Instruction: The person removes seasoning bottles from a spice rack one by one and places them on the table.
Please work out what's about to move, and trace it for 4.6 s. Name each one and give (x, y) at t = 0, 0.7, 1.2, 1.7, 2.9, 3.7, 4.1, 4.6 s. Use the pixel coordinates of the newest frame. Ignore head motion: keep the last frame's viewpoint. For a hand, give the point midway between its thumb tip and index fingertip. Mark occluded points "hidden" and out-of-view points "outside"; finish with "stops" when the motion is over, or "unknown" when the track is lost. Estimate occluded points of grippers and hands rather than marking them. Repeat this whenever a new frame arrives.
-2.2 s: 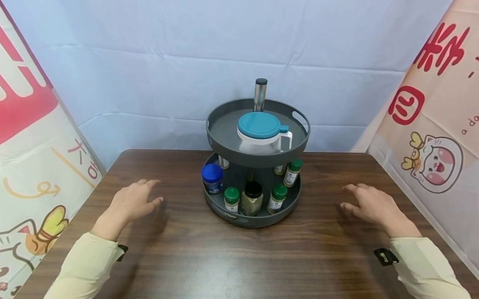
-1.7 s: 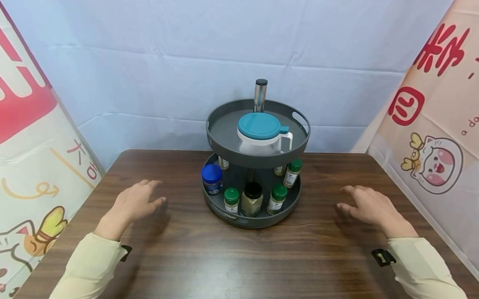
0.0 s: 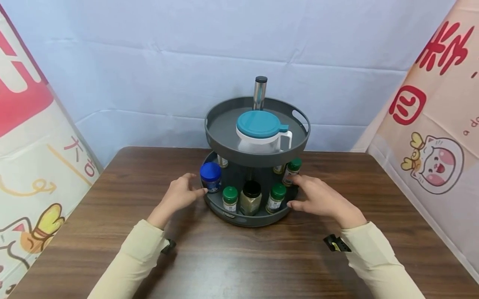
green-capped spice bottle: (275, 199) (275, 199) (274, 200) (275, 199) (285, 192) (316, 181) (324, 182) (328, 185)
right hand: (291, 191) (278, 192) (278, 193) (278, 193) (289, 183) (323, 173) (330, 176) (335, 179)

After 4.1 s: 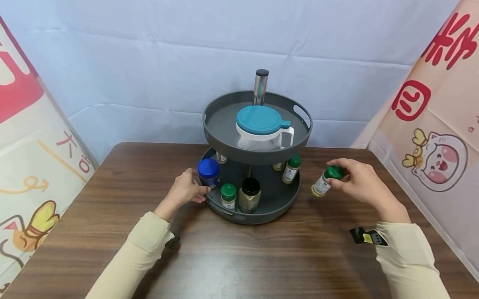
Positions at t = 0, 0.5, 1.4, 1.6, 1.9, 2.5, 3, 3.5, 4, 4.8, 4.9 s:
right hand: (332, 174) (337, 177) (338, 178) (337, 178) (336, 175) (337, 179) (320, 181) (299, 188) (279, 190) (255, 190) (252, 190)

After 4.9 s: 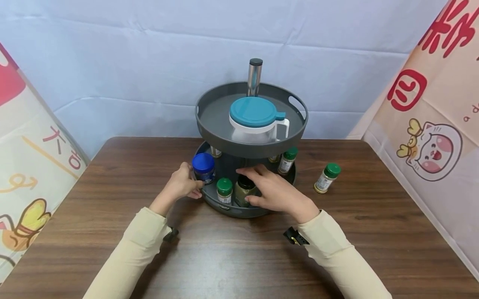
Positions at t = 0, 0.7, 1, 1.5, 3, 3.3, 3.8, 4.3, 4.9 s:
black-lidded square glass spice jar: (244, 189) (244, 189) (245, 190) (245, 189) (278, 180) (290, 179) (310, 184) (330, 192) (345, 190)
right hand: (247, 185) (245, 184) (244, 184) (245, 184) (281, 171) (294, 169) (314, 174) (335, 184) (353, 181)

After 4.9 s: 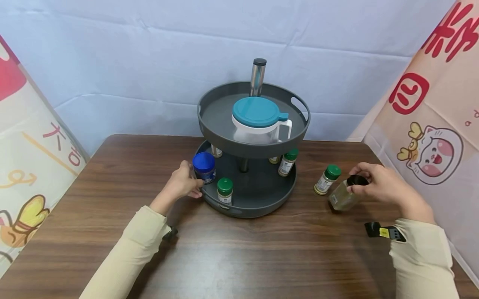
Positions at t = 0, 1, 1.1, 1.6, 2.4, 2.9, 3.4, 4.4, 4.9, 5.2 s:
black-lidded square glass spice jar: (347, 193) (350, 184) stops
right hand: (354, 183) (358, 172) (357, 173) (358, 173) (352, 167) (340, 170) (322, 175) (299, 183) (299, 188) (298, 187)

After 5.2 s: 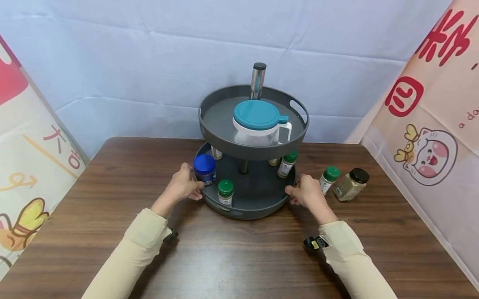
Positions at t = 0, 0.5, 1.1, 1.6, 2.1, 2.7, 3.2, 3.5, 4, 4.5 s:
left hand: (205, 177) (205, 177) (205, 177) (203, 182) (210, 187) (227, 188) (240, 191) stops

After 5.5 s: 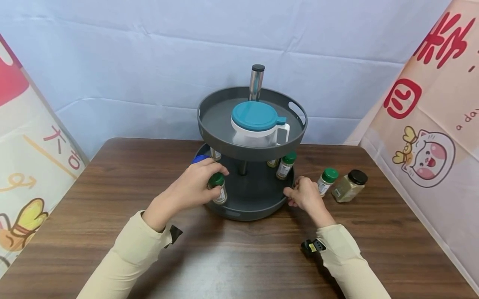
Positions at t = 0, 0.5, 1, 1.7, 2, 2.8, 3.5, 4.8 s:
green-capped spice bottle: (218, 189) (195, 184) (177, 182) (155, 180) (147, 178) (141, 178) (143, 178) hidden
left hand: (228, 181) (206, 177) (187, 175) (165, 172) (156, 170) (151, 169) (153, 169) (168, 174)
right hand: (296, 190) (296, 190) (296, 190) (296, 190) (296, 190) (295, 190) (296, 190) (281, 190)

